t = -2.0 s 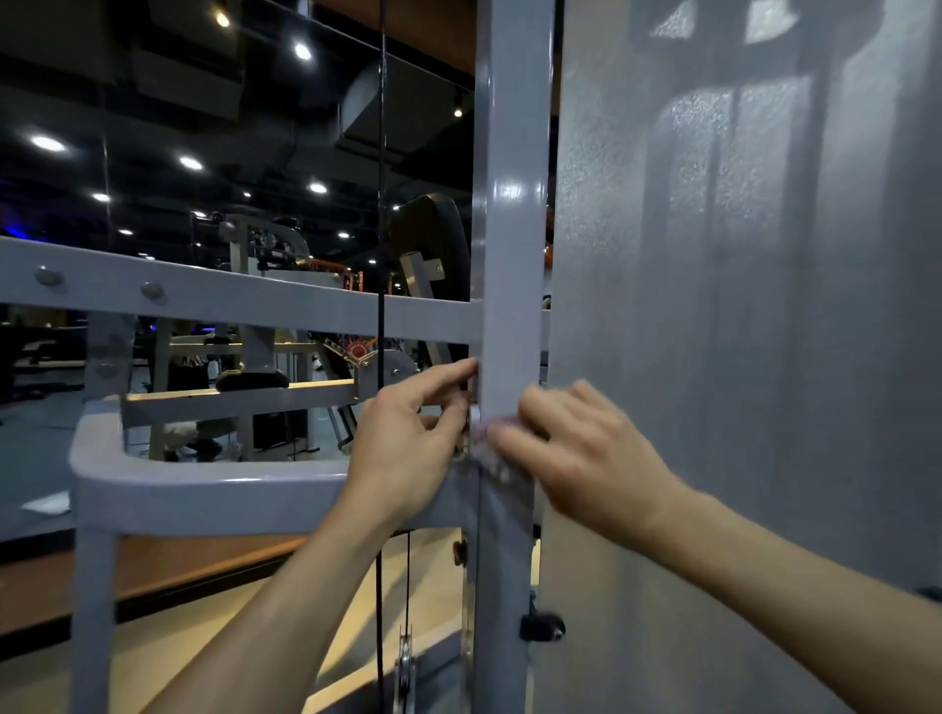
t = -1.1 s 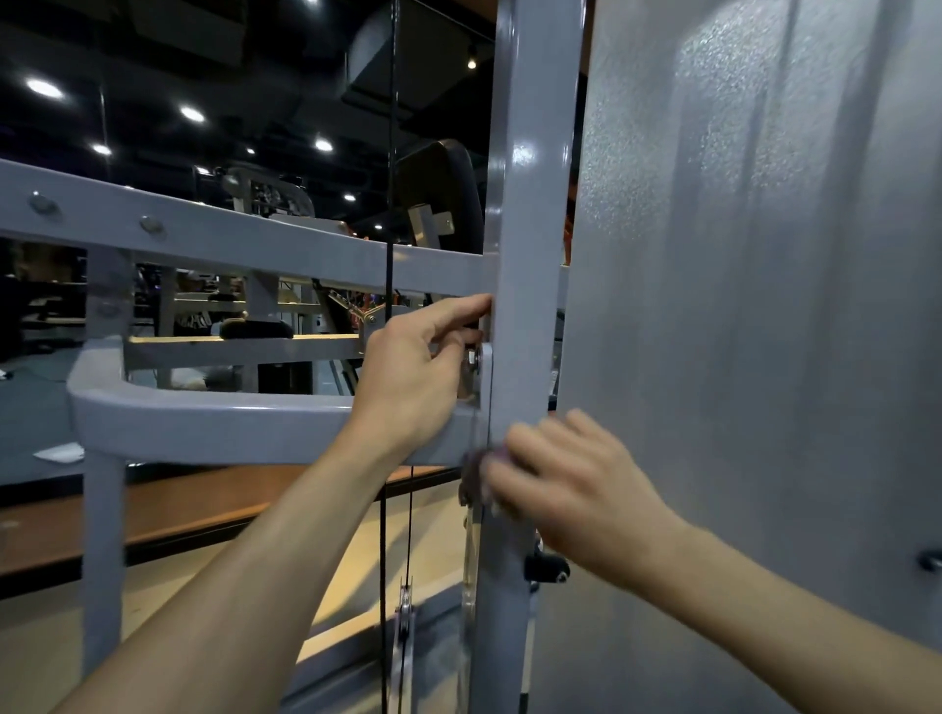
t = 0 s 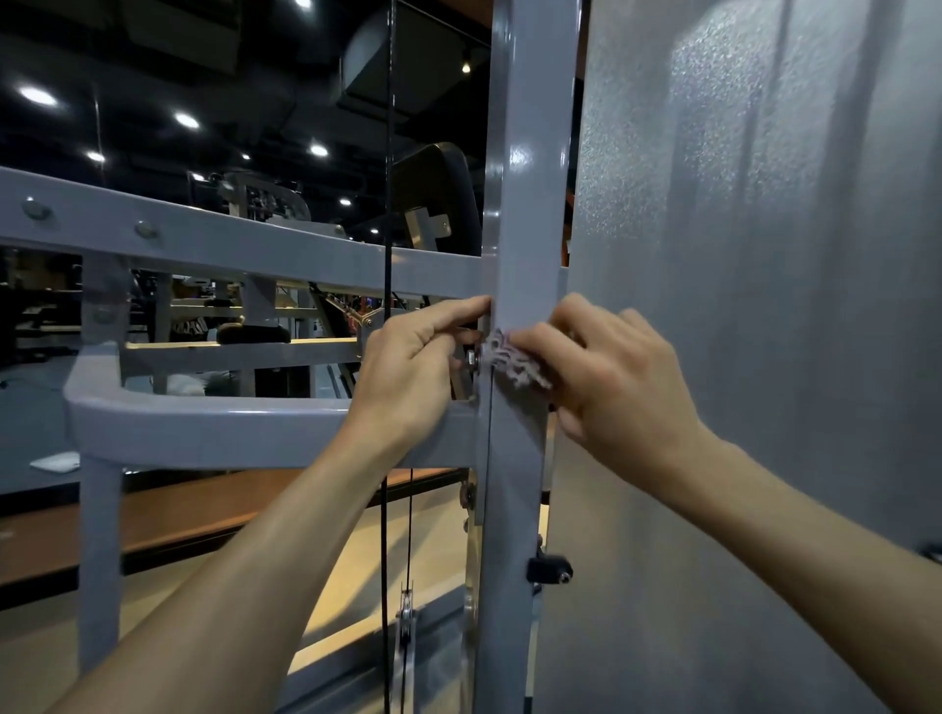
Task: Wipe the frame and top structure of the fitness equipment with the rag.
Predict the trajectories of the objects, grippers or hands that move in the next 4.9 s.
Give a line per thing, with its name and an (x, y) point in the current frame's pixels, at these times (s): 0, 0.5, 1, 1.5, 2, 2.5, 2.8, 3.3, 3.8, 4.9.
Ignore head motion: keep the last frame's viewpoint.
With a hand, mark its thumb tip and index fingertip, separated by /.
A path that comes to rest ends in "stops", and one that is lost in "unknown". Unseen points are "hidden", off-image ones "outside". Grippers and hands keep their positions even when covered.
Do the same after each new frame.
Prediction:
small purple rag: (515, 361) (487, 344) (425, 369) (369, 391) (408, 392) (17, 360) (98, 419) (238, 392) (456, 441) (496, 354)
left hand: (440, 333)/(485, 291) (392, 299)/(436, 274) (338, 302)/(383, 278) (212, 267)/(265, 231) (148, 304)/(209, 273) outside/(13, 307) outside (165, 360)/(233, 339) (203, 380)/(268, 355) (401, 405)/(439, 355)
right hand: (534, 360)/(527, 345) (507, 357)/(491, 323) (416, 357)/(412, 356) (376, 383)/(384, 374) (434, 403)/(429, 385) (20, 426)/(14, 399) (140, 418)/(131, 384) (262, 387)/(266, 356) (452, 461)/(455, 458) (512, 377)/(508, 362)

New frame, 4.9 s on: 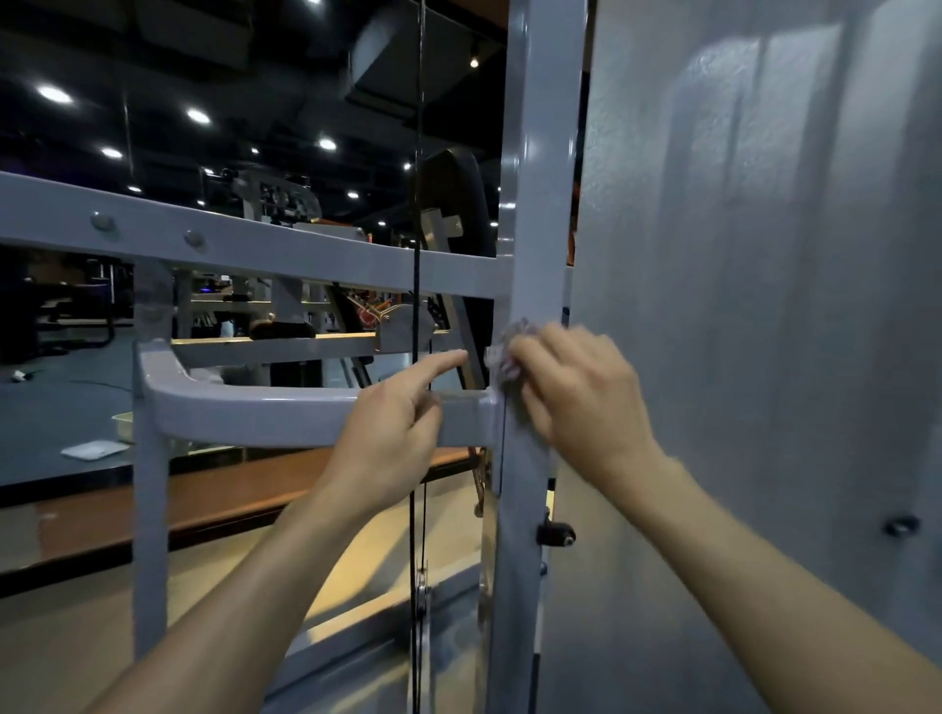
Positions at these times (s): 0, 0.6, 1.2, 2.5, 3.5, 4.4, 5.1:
small purple rag: (511, 350) (500, 451) (552, 443) (506, 396) (503, 427) (510, 473) (530, 451)
left hand: (431, 394)/(463, 352) (464, 426)/(475, 369) (475, 429)/(476, 377) (472, 429)/(475, 375) (470, 428)/(474, 376) (469, 425)/(474, 374) (465, 420)/(472, 372)
right hand: (525, 370)/(521, 357) (524, 462)/(513, 463) (587, 438)/(568, 434) (524, 393)/(518, 389) (537, 409)/(518, 422) (518, 462)/(517, 468) (561, 449)/(543, 435)

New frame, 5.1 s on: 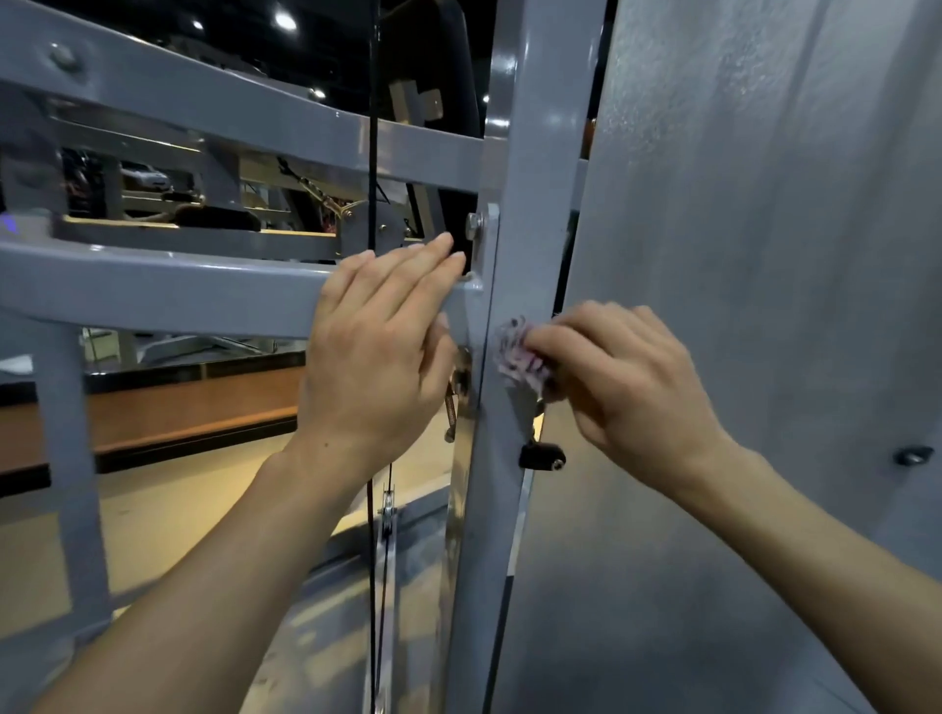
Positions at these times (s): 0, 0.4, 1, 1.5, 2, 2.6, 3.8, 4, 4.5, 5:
small purple rag: (520, 355) (542, 439) (490, 397) (476, 449) (459, 531) (468, 501) (480, 551) (486, 538) (456, 545) (450, 560)
left hand: (438, 309)/(450, 247) (437, 309)/(447, 243) (433, 309)/(447, 246) (432, 310)/(445, 248) (432, 309)/(443, 247) (434, 314)/(445, 244) (428, 593)/(442, 539) (424, 619)/(438, 571) (429, 638)/(437, 585) (412, 627)/(429, 578)
right hand: (560, 354)/(538, 335) (571, 443)/(559, 433) (508, 391)/(500, 389) (481, 447)/(488, 450) (468, 527)/(478, 536) (484, 482)/(489, 493) (493, 568)/(484, 550) (506, 552)/(487, 540) (467, 557)/(457, 534) (460, 579)/(447, 552)

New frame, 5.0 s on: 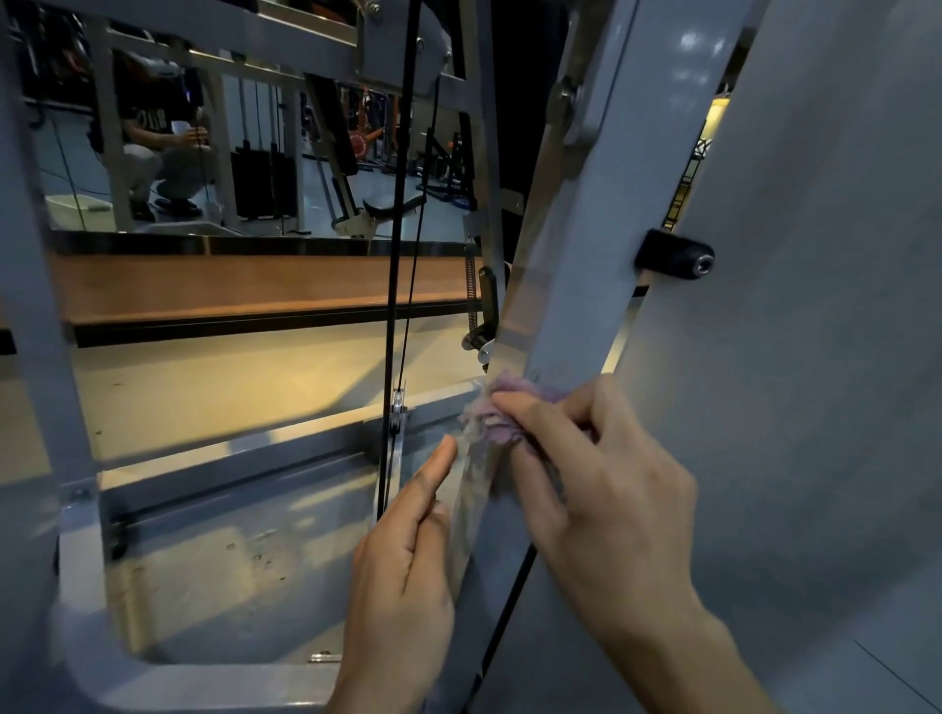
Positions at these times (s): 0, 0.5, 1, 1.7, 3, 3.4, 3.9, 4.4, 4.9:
small purple rag: (503, 409) (523, 425) (531, 459) (518, 508) (499, 562) (493, 560) (487, 557) (481, 556) (463, 624)
left hand: (439, 495)/(468, 434) (461, 493)/(487, 430) (461, 501)/(496, 435) (434, 514)/(476, 454) (447, 519)/(486, 469) (447, 526)/(486, 475) (437, 510)/(473, 467) (430, 512)/(472, 479) (421, 498)/(454, 471)
right hand: (515, 435)/(499, 397) (548, 447)/(525, 405) (557, 485)/(535, 450) (540, 533)/(519, 499) (504, 579)/(490, 564) (496, 572)/(487, 555) (492, 567)/(482, 557) (492, 572)/(491, 570) (469, 643)/(455, 641)

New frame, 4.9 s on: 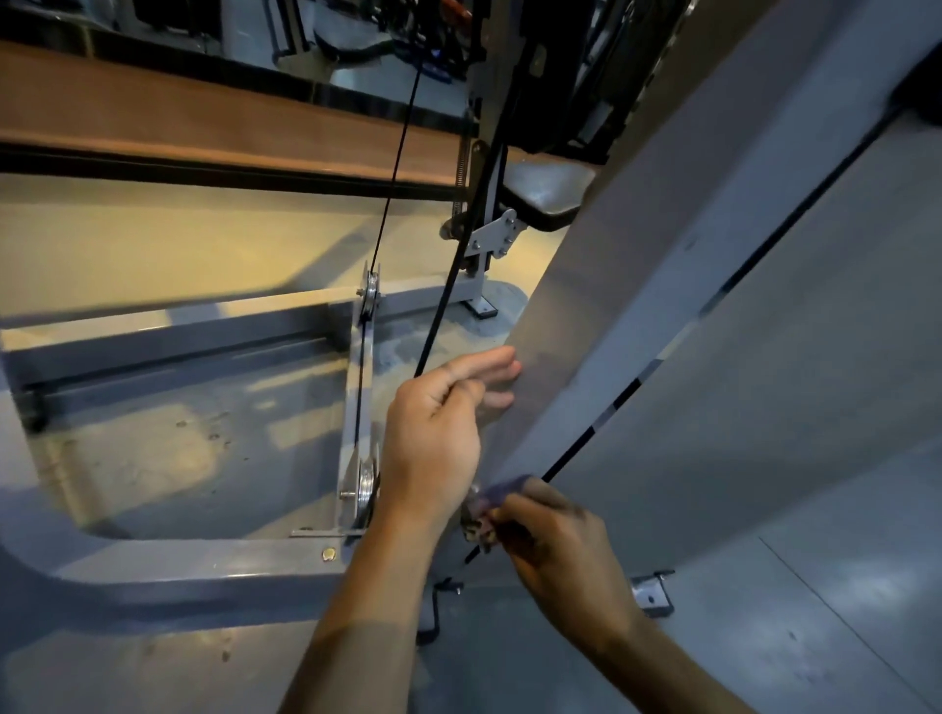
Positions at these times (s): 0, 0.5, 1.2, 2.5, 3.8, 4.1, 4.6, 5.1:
small purple rag: (490, 508) (540, 454) (469, 537) (433, 567) (425, 596) (460, 614) (407, 611) (409, 617)
left hand: (461, 383)/(500, 356) (473, 387)/(514, 362) (436, 426)/(472, 408) (377, 563)/(409, 541) (376, 560)/(408, 540) (370, 561)/(401, 543) (361, 565)/(391, 546) (359, 570)/(387, 550)
right hand: (495, 525)/(483, 524) (557, 466)/(552, 458) (484, 539)/(479, 527) (447, 575)/(449, 570) (436, 598)/(430, 590) (472, 631)/(471, 620) (414, 614)/(403, 597) (418, 631)/(411, 623)

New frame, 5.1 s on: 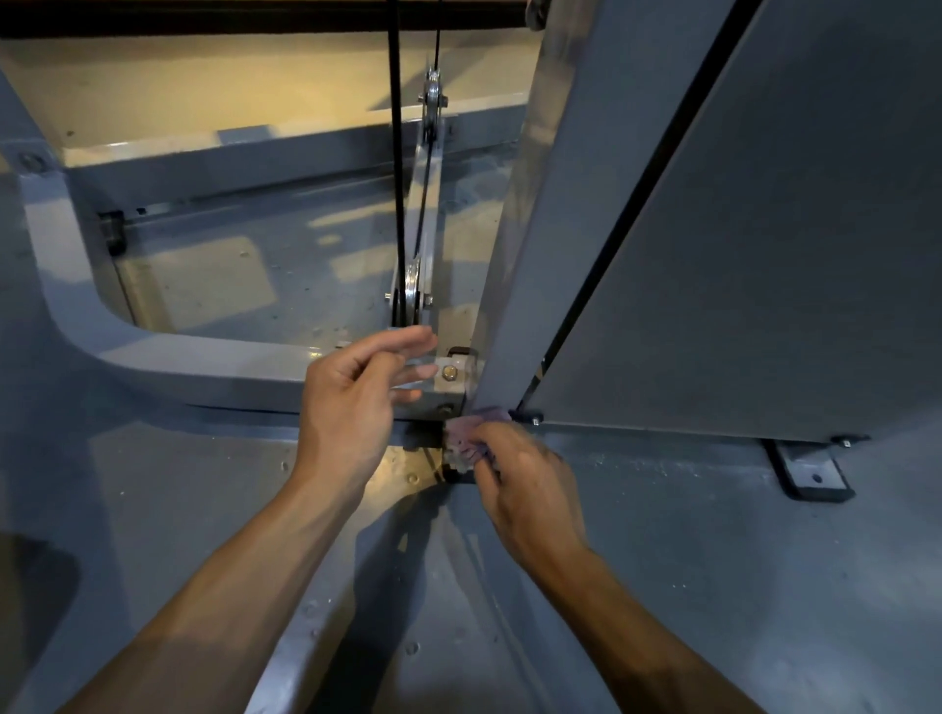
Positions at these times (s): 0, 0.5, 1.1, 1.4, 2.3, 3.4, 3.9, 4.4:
small purple rag: (469, 439) (460, 445) (483, 487) (506, 466) (504, 454) (459, 456) (456, 467) (472, 440)
left hand: (391, 359)/(426, 336) (387, 360)/(422, 338) (395, 364)/(427, 345) (399, 366)/(432, 348) (391, 374)/(419, 356) (381, 375)/(416, 357) (389, 380)/(420, 363) (373, 374)/(405, 359)
right hand: (481, 455)/(472, 445) (471, 444)/(458, 431) (492, 484)/(489, 495) (529, 458)/(519, 471) (509, 452)/(499, 466) (466, 458)/(462, 461) (467, 470)/(465, 461) (497, 439)/(467, 441)

